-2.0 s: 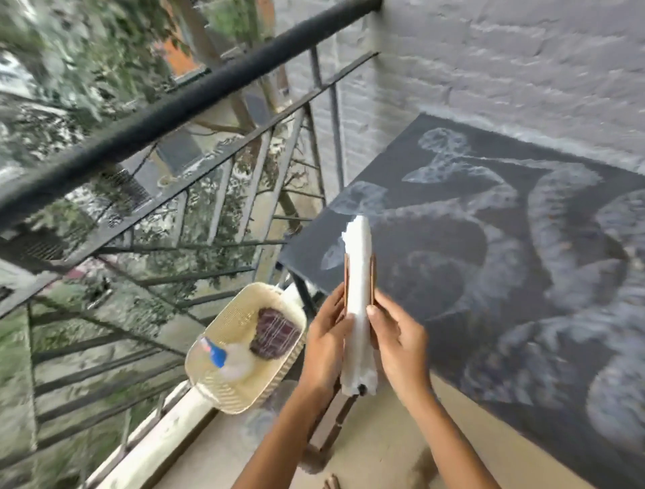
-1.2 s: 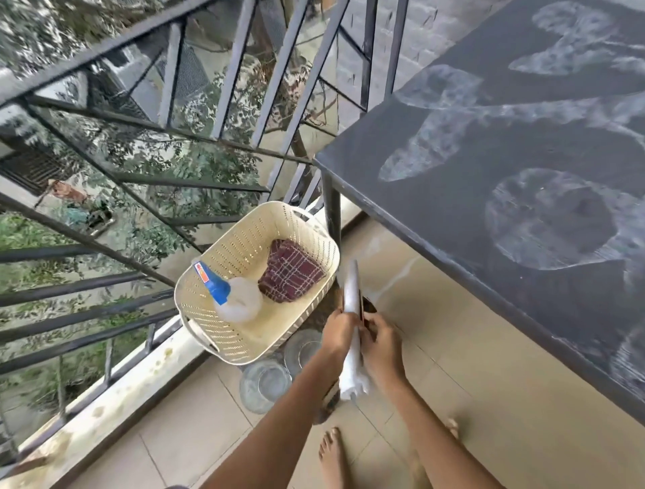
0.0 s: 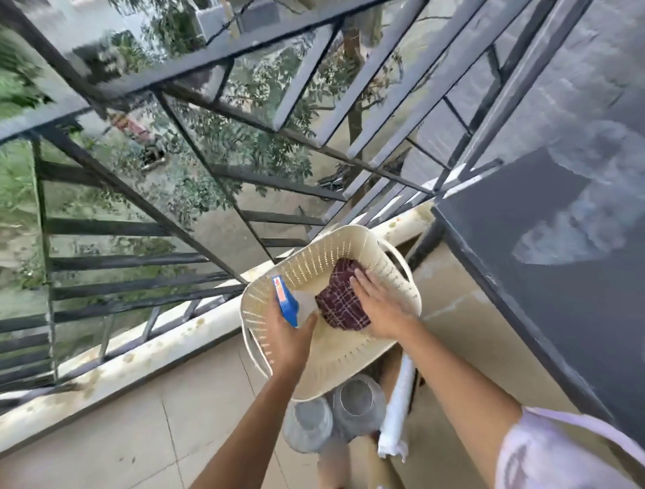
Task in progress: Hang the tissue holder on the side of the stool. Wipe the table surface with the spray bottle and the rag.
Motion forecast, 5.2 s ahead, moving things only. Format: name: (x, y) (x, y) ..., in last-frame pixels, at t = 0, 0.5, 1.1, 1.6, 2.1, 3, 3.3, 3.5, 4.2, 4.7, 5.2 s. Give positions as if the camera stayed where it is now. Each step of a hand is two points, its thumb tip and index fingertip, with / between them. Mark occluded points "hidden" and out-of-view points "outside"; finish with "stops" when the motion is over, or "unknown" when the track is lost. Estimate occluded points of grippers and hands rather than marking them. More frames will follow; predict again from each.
white spray bottle with blue trigger: (294, 308) (299, 301) (352, 313) (543, 427) (583, 424) outside outside outside (623, 267) (499, 254) (432, 220)
maroon plaid rag: (344, 296) (341, 294) (463, 253) outside outside outside outside outside outside (562, 223) (591, 198)
left hand: (317, 310)/(279, 284) (309, 283)/(293, 266) (358, 270)/(354, 257) (612, 356)/(627, 369) outside/(631, 346) outside outside outside outside (500, 219)/(545, 189) (435, 190)/(457, 153)
right hand: (361, 323)/(353, 270) (347, 291)/(344, 273) (523, 232)/(486, 226) outside unknown

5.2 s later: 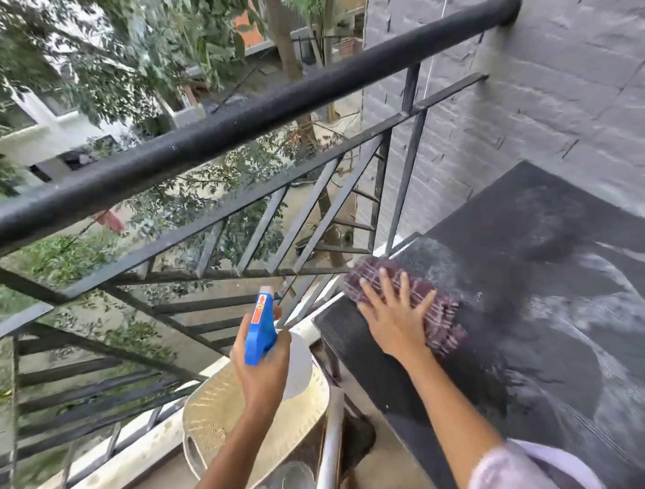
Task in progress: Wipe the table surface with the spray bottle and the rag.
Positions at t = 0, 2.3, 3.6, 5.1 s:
white spray bottle with blue trigger: (282, 351) (447, 238) (450, 234) (445, 238)
maroon plaid rag: (406, 305) (547, 240) (531, 183) (606, 238)
left hand: (281, 331)/(278, 317) (455, 226)/(452, 221) (451, 230)/(458, 214) (460, 223)/(444, 225)
right hand: (356, 308)/(356, 280) (504, 218)/(512, 204) (488, 177)/(489, 167) (567, 219)/(574, 208)

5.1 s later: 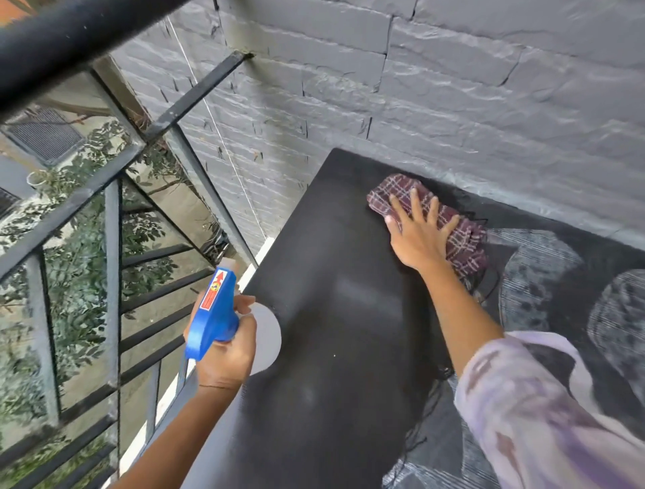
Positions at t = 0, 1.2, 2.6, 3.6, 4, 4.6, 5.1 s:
white spray bottle with blue trigger: (240, 328) outside outside (466, 420) (455, 362) (426, 258) (428, 255)
maroon plaid rag: (428, 224) outside outside outside outside (525, 332) (451, 219)
left hand: (245, 309)/(243, 296) outside outside (482, 355)/(487, 359) (473, 302)/(473, 313) (428, 235)/(434, 209) (435, 240)/(428, 224)
right hand: (388, 215)/(393, 195) outside/(297, 455) outside outside outside (475, 329)/(474, 295) (410, 213)/(417, 187)

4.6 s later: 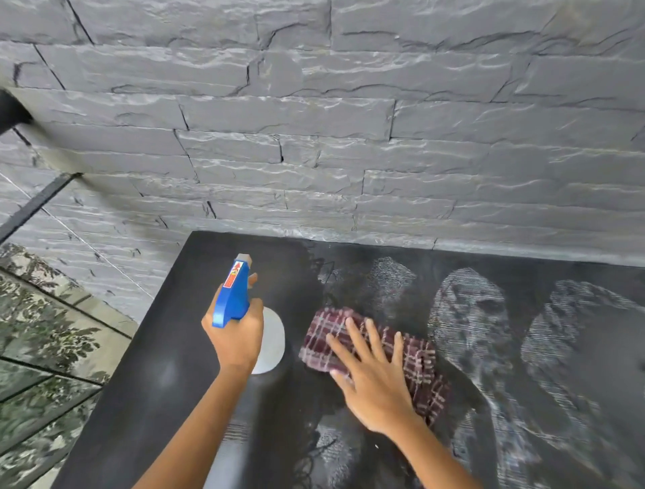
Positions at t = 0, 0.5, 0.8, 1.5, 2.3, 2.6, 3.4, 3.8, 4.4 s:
white spray bottle with blue trigger: (253, 323) (252, 320) (250, 321) (252, 322) (252, 323) (253, 325) outside outside outside
maroon plaid rag: (375, 359) (306, 269) (353, 270) (380, 363) (432, 295) (376, 362) outside (377, 458) outside
left hand: (251, 300)/(247, 277) (252, 306)/(251, 290) (252, 306)/(252, 291) (255, 304)/(255, 292) (254, 302)/(252, 289) (251, 301)/(252, 290) outside/(186, 454) (188, 485)/(190, 445) outside
right hand: (331, 372)/(329, 337) (267, 274)/(270, 248) (316, 268)/(318, 244) (348, 367)/(341, 333) (389, 286)/(393, 263) (333, 379)/(327, 343) outside (320, 457)/(324, 409) outside/(320, 467)

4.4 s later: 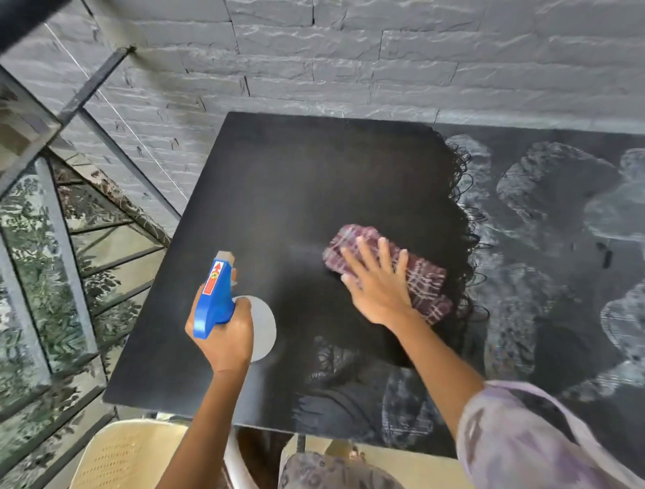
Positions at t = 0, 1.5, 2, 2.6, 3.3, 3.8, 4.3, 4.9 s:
white spray bottle with blue trigger: (239, 316) (225, 352) (281, 415) (378, 451) (435, 304) (447, 213) (437, 156) (415, 150)
maroon plaid rag: (389, 272) (360, 399) (461, 410) outside outside outside (523, 169) (475, 153)
left hand: (240, 296)/(228, 286) (231, 334)/(204, 315) (311, 393)/(330, 367) (423, 428)/(429, 414) (460, 266)/(469, 262) (463, 174)/(467, 169) (440, 134)/(449, 118) (420, 133)/(410, 128)
right hand: (345, 272)/(347, 245) (322, 433)/(306, 389) (491, 444)/(459, 396) outside outside outside (527, 189)/(522, 148) (430, 143)/(434, 127)

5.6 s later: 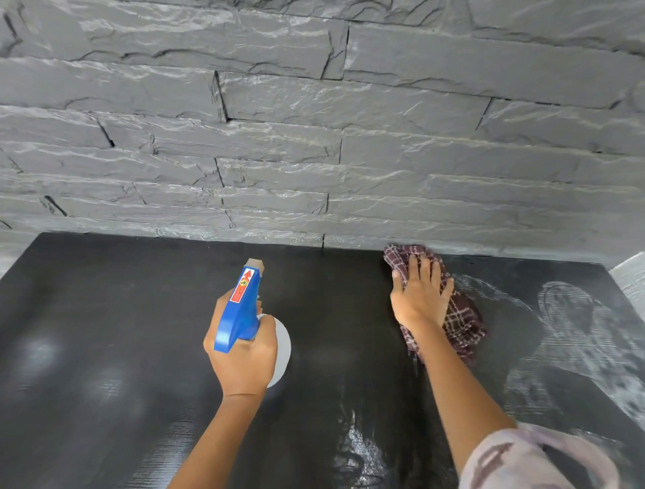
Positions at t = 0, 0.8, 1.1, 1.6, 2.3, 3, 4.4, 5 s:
white spray bottle with blue trigger: (257, 334) (257, 335) (256, 334) (256, 335) outside outside outside outside
maroon plaid rag: (435, 299) (362, 301) (419, 368) (387, 396) outside outside outside outside
left hand: (261, 312)/(251, 295) (259, 308)/(252, 293) (258, 308)/(248, 292) (259, 308)/(250, 293) (238, 486)/(229, 467) outside outside outside
right hand: (397, 272)/(414, 254) (316, 298)/(321, 268) (377, 360)/(371, 324) (335, 409)/(328, 367) outside outside outside outside

